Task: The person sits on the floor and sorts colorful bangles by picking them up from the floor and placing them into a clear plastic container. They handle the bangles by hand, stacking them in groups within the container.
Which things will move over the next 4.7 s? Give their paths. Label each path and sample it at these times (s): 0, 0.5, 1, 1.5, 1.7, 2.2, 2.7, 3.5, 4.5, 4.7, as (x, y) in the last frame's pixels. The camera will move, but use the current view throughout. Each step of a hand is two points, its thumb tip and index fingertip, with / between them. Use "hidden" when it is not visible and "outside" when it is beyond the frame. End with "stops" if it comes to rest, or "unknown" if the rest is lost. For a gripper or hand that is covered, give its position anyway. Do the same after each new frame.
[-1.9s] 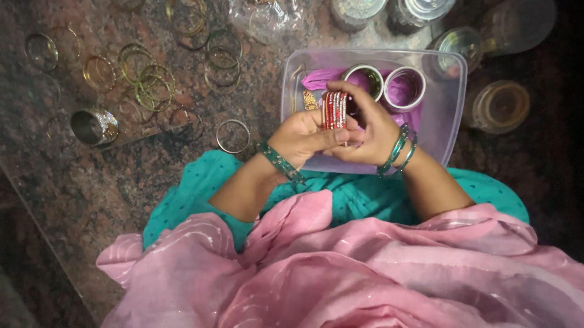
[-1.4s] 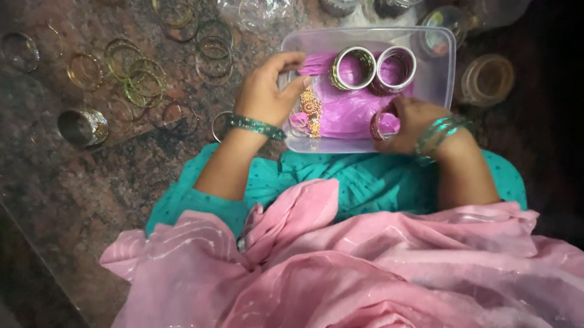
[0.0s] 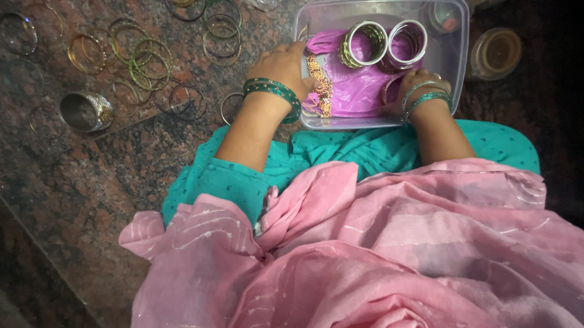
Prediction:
red and silver bangle stack: (395, 91) (398, 92) (415, 86) (398, 93) (395, 95) (397, 94) (389, 97) (394, 99) (388, 99) (398, 98)
left hand: (316, 84)/(300, 40) (315, 86)/(300, 43) (363, 91)/(366, 69) (383, 94)/(365, 90) (376, 93)/(361, 91) (377, 90)/(368, 89) (374, 90)/(363, 86) (374, 91)/(371, 87) (379, 97)/(373, 94) (392, 97)/(387, 101)
right hand: (375, 115)/(416, 75) (383, 115)/(424, 71) (468, 61)/(486, 45) (446, 53)/(455, 39) (441, 53)/(449, 41) (436, 49)/(446, 45) (435, 48)/(444, 47) (432, 48)/(444, 52) (436, 47)/(447, 43) (437, 47)/(447, 43)

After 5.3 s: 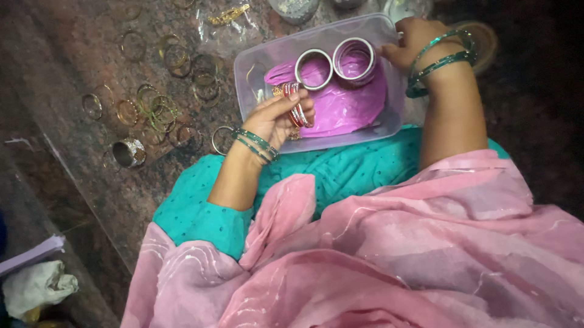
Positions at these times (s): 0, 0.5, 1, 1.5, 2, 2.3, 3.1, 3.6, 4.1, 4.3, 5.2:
red and silver bangle stack: (295, 104) (281, 100) (304, 70) (307, 70) (311, 70) (312, 69) (313, 74) stops
pink, white and gold bangle stack: (353, 59) (353, 59) (353, 59) (353, 59) (353, 59) (353, 59) (353, 59) (364, 66) (364, 68) (365, 66) (369, 65)
left hand: (294, 98)/(303, 96) (284, 96)/(290, 91) (311, 95)/(311, 92) (307, 90)/(311, 91) (310, 91)/(310, 91) (313, 89)/(312, 90) (361, 79)/(359, 71) (370, 81)/(374, 59) (368, 82)/(364, 81) (369, 84)/(364, 83) (372, 81)/(370, 80)

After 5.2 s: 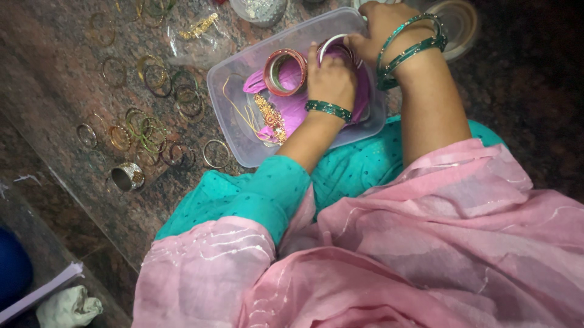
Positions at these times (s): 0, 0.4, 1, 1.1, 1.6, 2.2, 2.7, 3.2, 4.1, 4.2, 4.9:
pink, white and gold bangle stack: (339, 54) (332, 47) (311, 63) (304, 73) (226, 167) (217, 204) (214, 205) (208, 185) (219, 222) (217, 225) (222, 222)
left hand: (345, 70)/(343, 68) (340, 65)/(335, 62) (310, 68)/(312, 64) (286, 72)/(295, 69) (232, 156)/(240, 136) (234, 197)/(242, 183) (233, 196)/(243, 184) (185, 158)/(187, 152) (181, 171)/(178, 166) (182, 171)/(178, 166) (174, 169)/(166, 164)
right hand: (347, 42)/(366, 18) (351, 35)/(368, 11) outside outside/(372, 0) (304, 53)/(303, 22) (250, 216)/(212, 171) (238, 218)/(207, 179) (231, 202)/(206, 156) (249, 235)/(215, 204) (248, 236)/(212, 207) (252, 235)/(218, 206)

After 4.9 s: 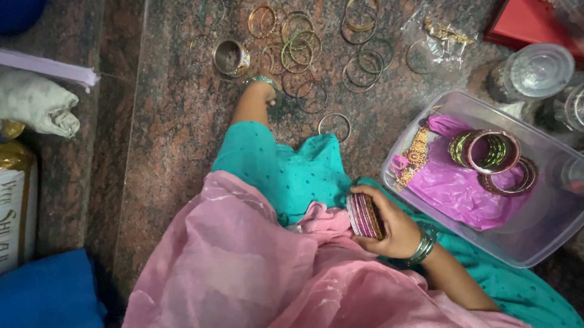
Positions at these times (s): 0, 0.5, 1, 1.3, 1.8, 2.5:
left hand: (280, 82)/(278, 70) (283, 84)/(281, 70) (286, 65)/(282, 44) (294, 35)/(291, 5) outside (333, 16)/outside
right hand: (355, 241)/(355, 190) (353, 239)/(353, 189) (355, 240)/(354, 188) (357, 237)/(357, 187) (361, 215)/(352, 189) (363, 232)/(358, 193)

